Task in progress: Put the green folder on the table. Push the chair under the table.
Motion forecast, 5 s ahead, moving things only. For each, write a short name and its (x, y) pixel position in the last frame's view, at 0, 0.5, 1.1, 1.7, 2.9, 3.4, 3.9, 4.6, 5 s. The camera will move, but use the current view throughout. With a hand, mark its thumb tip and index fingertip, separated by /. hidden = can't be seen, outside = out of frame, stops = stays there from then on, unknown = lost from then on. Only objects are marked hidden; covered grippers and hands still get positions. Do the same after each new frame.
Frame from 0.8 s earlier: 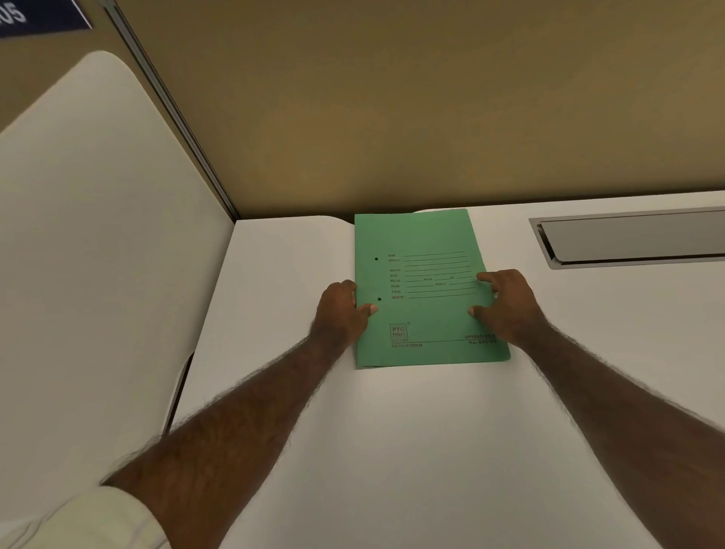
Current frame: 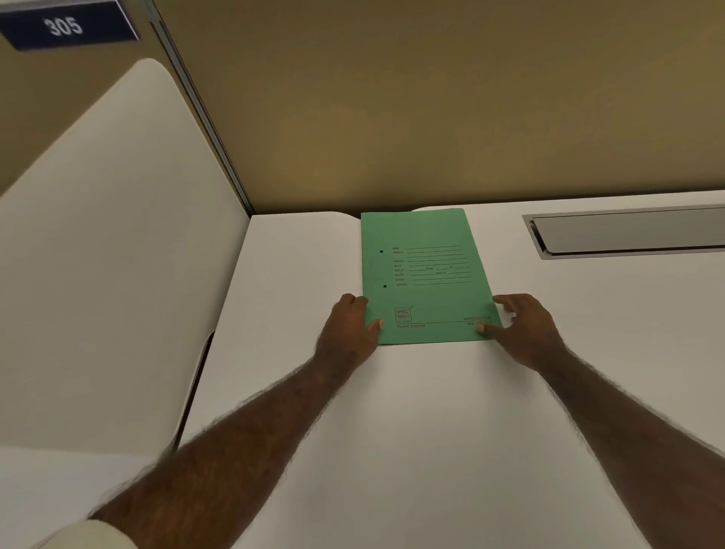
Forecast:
left hand: (378, 318)/(363, 301) (361, 429)/(344, 397) outside/(325, 543) outside unknown
right hand: (479, 331)/(497, 301) (489, 461)/(522, 413) outside outside unknown

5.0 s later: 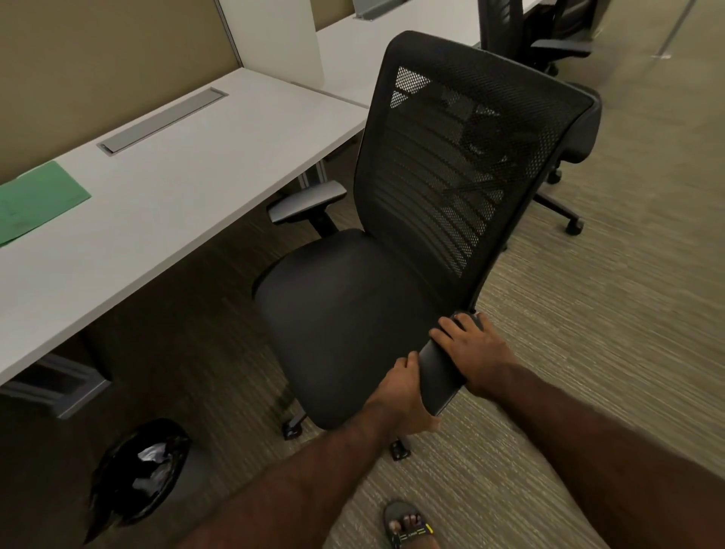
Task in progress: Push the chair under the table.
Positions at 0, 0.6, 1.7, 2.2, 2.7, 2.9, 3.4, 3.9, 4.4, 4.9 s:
black mesh-back office chair: (406, 263) (407, 261) (400, 262) (376, 269) (331, 266) (304, 267) (196, 288) (177, 264) (183, 239) (176, 225)
left hand: (442, 427)/(413, 351) (438, 427)/(416, 348) (410, 432)/(401, 354) (349, 451)/(350, 371) (235, 438)/(248, 370) (189, 420)/(191, 367) (152, 302)/(166, 284) (59, 226)/(85, 223) (35, 207)/(69, 207) (18, 199)/(50, 196)
right hand: (462, 378)/(432, 324) (451, 299)/(430, 230) (478, 134)/(475, 84) (466, 140)/(459, 103) (404, 162)/(378, 151) (350, 157)/(333, 162) (192, 204)/(200, 208) (184, 188)/(161, 175) (199, 139)/(197, 130) (174, 134)/(180, 131)

